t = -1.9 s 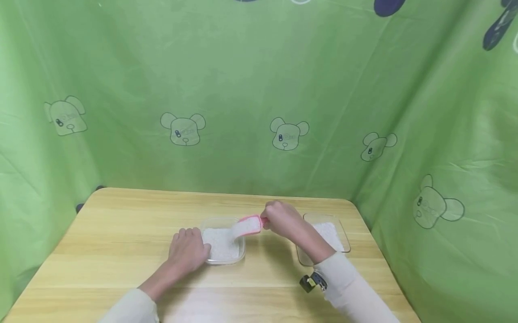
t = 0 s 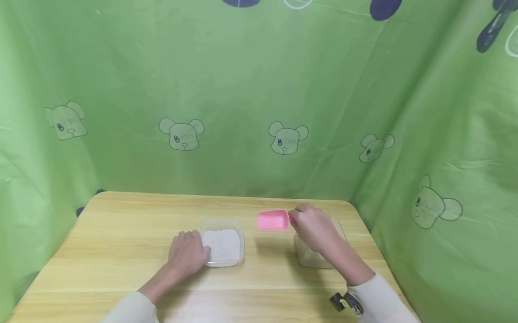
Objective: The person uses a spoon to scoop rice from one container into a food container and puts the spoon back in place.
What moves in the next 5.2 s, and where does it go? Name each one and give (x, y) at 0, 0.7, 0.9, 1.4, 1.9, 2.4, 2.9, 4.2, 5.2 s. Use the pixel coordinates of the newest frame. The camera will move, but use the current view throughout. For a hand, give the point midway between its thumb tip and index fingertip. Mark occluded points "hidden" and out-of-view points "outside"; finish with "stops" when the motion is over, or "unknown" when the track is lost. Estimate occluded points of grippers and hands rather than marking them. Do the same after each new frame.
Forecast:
pink plastic scoop: (275, 220) (304, 217) (314, 218) (332, 222) (338, 224) (338, 227) (329, 230) (318, 233) (321, 236)
right hand: (303, 219) (333, 222) (342, 222) (360, 225) (369, 224) (365, 224) (355, 226) (338, 235) (342, 236)

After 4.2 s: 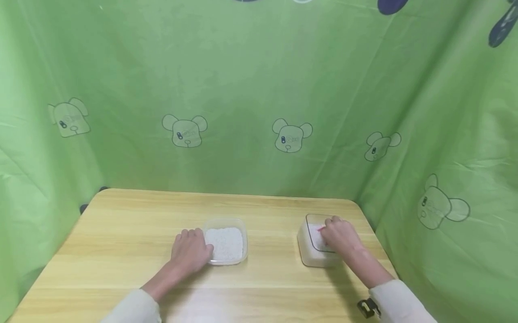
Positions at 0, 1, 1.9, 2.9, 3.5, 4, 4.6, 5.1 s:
pink plastic scoop: (321, 231) (324, 235) (327, 234) (331, 233) (332, 230) (332, 226) (317, 220) (299, 213)
right hand: (341, 234) (345, 235) (352, 238) (356, 240) (357, 237) (357, 233) (342, 226) (325, 218)

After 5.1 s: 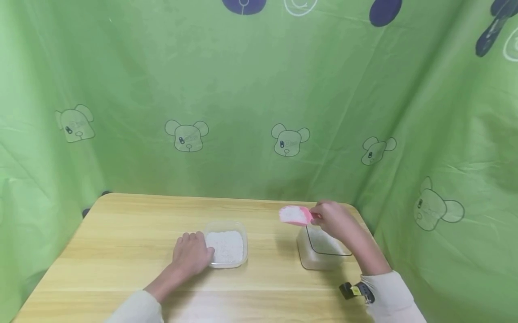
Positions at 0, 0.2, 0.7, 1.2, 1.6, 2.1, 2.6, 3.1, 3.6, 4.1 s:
pink plastic scoop: (298, 215) (290, 214) (273, 216) (256, 222) (250, 228) (246, 231) (243, 233) (240, 235) (238, 237) (243, 237)
right hand: (324, 220) (316, 217) (299, 218) (283, 223) (277, 227) (272, 228) (269, 230) (266, 232) (264, 232) (271, 231)

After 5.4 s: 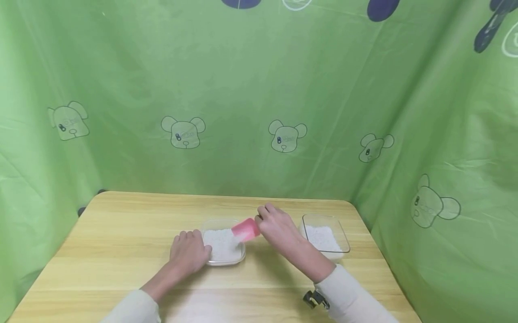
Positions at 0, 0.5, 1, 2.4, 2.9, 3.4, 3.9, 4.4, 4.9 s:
pink plastic scoop: (247, 230) (248, 228) (259, 224) (292, 215) (306, 211) (319, 212) (328, 217) (331, 225) (326, 233)
right hand: (275, 217) (276, 216) (289, 214) (326, 210) (340, 209) (354, 210) (361, 216) (361, 220) (353, 225)

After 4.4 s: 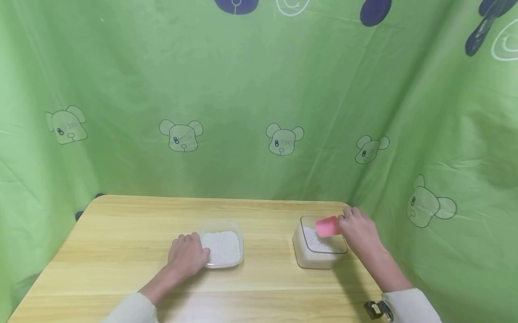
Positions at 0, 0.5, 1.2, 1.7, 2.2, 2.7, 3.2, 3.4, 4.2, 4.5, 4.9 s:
pink plastic scoop: (329, 226) (324, 234) (316, 238) (314, 238) (315, 239) (317, 237) (319, 238) (319, 238) (320, 236) stops
right hand: (358, 221) (350, 226) (333, 237) (334, 237) (335, 239) (340, 236) (341, 236) stops

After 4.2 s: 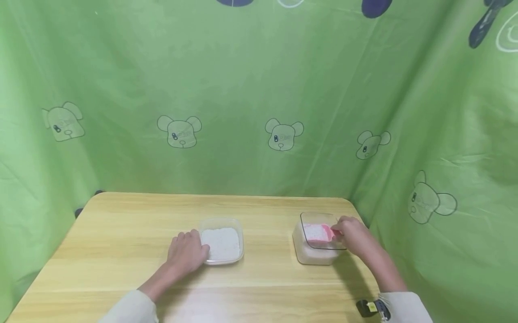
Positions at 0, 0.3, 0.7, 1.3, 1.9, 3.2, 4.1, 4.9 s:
pink plastic scoop: (321, 233) (321, 232) (323, 231) (324, 229) (322, 223) (275, 214) (248, 217) (231, 224)
right hand: (344, 234) (345, 234) (345, 233) (347, 232) (345, 224) (300, 214) (273, 216) (259, 220)

